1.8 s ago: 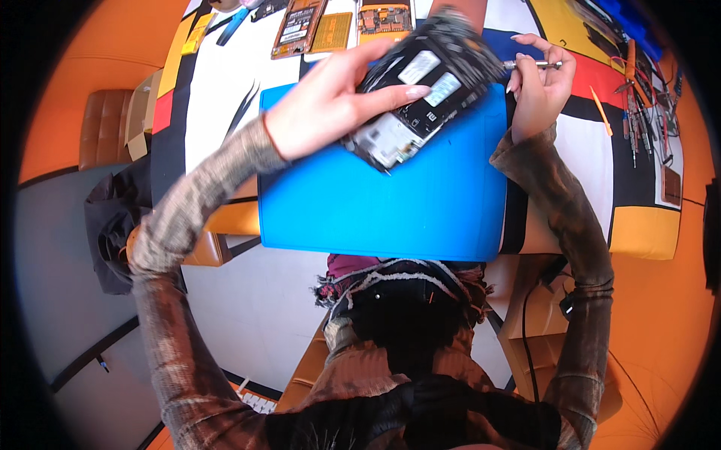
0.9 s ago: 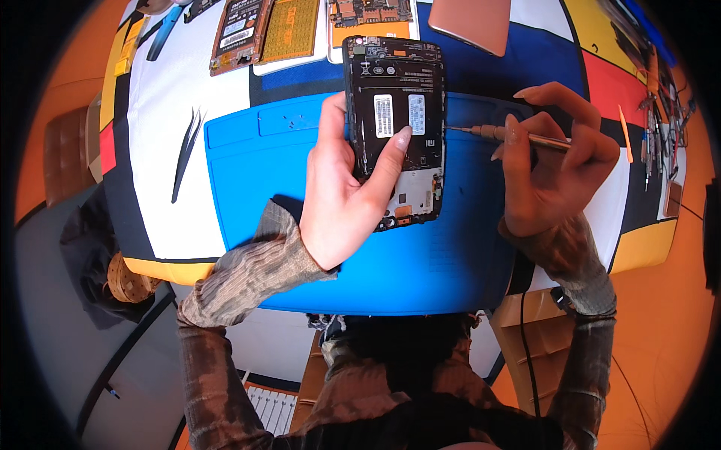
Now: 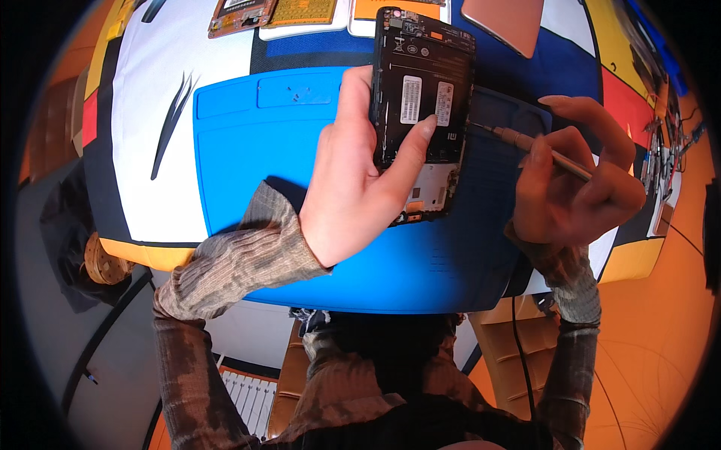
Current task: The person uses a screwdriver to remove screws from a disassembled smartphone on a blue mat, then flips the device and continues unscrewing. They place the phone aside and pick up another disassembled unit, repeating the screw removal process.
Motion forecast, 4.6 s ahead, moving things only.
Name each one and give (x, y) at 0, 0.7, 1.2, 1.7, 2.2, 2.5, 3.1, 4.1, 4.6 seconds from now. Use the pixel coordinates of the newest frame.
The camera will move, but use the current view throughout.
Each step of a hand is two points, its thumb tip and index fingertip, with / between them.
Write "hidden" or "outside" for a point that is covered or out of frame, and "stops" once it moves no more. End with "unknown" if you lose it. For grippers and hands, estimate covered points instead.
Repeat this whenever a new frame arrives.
black phone chassis with white labels: (421, 115) (429, 113) (437, 110) (436, 123) (438, 122) (367, 82) hidden outside hidden
left hand: (427, 128)/(403, 86) (430, 131)/(405, 82) (430, 142)/(409, 92) (432, 156)/(404, 94) (432, 151)/(406, 94) (384, 100)/(344, 43) (146, 38)/outside (322, 33)/outside outside
right hand: (530, 139)/(589, 165) (540, 146)/(592, 168) (559, 121)/(570, 117) (472, 142)/(496, 152) (481, 146)/(502, 154) (478, 119)/(486, 125) (432, 68)/(441, 98) (513, 50)/(501, 47) (535, 20)/(532, 12)

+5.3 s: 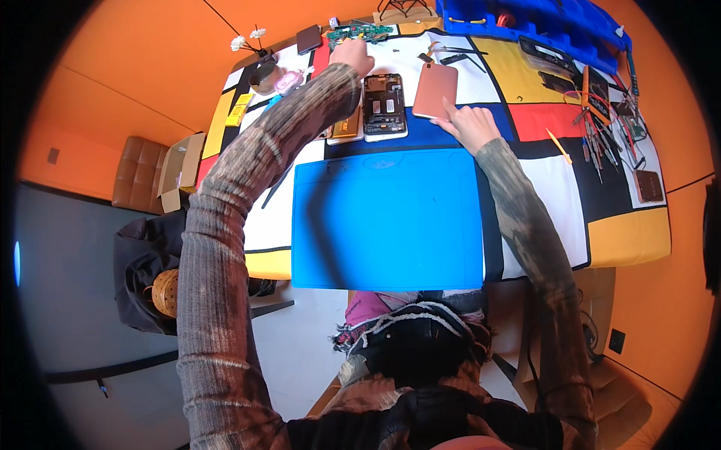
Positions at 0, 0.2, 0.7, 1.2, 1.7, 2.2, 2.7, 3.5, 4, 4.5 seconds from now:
rose-gold phone back cover: (435, 91) (440, 84) (461, 81) (452, 81) (471, 92) (470, 92) (426, 101) stops
phone body with silver battery bay: hidden (439, 89) (454, 88) (442, 79) (454, 91) (428, 90) (400, 131) (406, 148) stops
phone battery with yellow edge: hidden hidden hidden hidden hidden (427, 91) (397, 139) (401, 158) stops
left hand: (369, 57)/(363, 59) (421, 56)/(409, 76) (433, 67)/(447, 76) (440, 89)/(436, 84) (445, 93)/(454, 92) (405, 85)/(420, 88) (367, 127)/(389, 128) (379, 148)/(396, 150) stops
right hand: (436, 122)/(450, 100) (443, 108)/(451, 90) (456, 97)/(467, 85) (459, 82)/(453, 89) (471, 84)/(461, 99) (493, 79)/(469, 89) (467, 91)/(473, 88) (413, 142)/(417, 128) stops

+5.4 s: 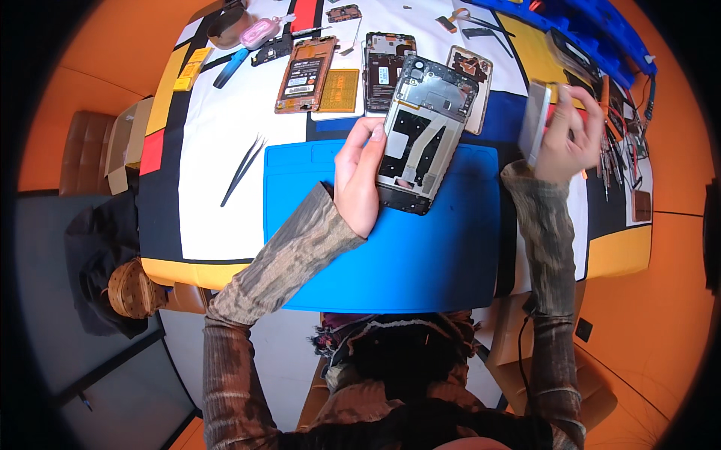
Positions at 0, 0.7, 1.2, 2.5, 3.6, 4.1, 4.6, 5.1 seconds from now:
silver precision screwdriver: hidden hidden hidden hidden hidden hidden (427, 189) (435, 115)
phone body with silver battery bay: (422, 135) (337, 91) (346, 248) (375, 249) stops
phone battery with yellow edge: (536, 124) (468, 81) (462, 75) stops
left hand: (378, 126)/(400, 126) (283, 110)/(305, 90) (311, 243)/(319, 243) (359, 240)/(344, 253) (357, 236)/(350, 254) (363, 243)/(342, 254) (321, 80)/(328, 108) (318, 76)/(327, 106)
right hand: (557, 91)/(563, 86) (492, 78)/(496, 72) (480, 47)/(482, 49) (445, 105)/(445, 104) (454, 117)/(453, 112) (475, 98)/(456, 90) (421, 159)/(413, 173) (435, 105)/(425, 111)

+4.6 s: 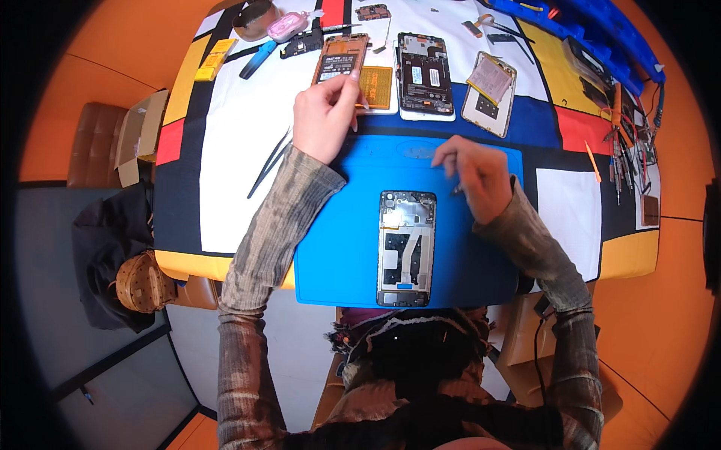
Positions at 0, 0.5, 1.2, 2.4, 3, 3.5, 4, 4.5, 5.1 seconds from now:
black phone chassis with white labels: (425, 74) (425, 74) (425, 74) (425, 56) (438, 11) (419, 67) (425, 59) (418, 58) (418, 58)
silver precision screwdriver: (460, 187) (464, 116) (458, 131) (515, 93) (528, 94) (526, 94) (526, 95) (530, 91) (507, 89)
phone body with silver battery bay: (406, 249) (406, 249) (406, 249) (406, 249) (406, 249) (406, 249) (406, 249) (407, 250) (413, 232)
left hand: (356, 76)/(361, 103) (354, 71)/(360, 102) (411, 149)/(409, 138) (436, 73)/(399, 70) (446, 13)/(422, 24) (429, 80)/(366, 70) (430, 104)/(414, 34) (413, 310)/(387, 245) (429, 294)/(393, 220)
right hand: (455, 158)/(445, 171) (465, 107)/(454, 112) (473, 111)/(455, 128) (529, 84)/(512, 86) (537, 86)/(523, 86) (534, 87)/(521, 89) (534, 87)/(522, 89) (540, 80)/(521, 74) (494, 88)/(500, 67)

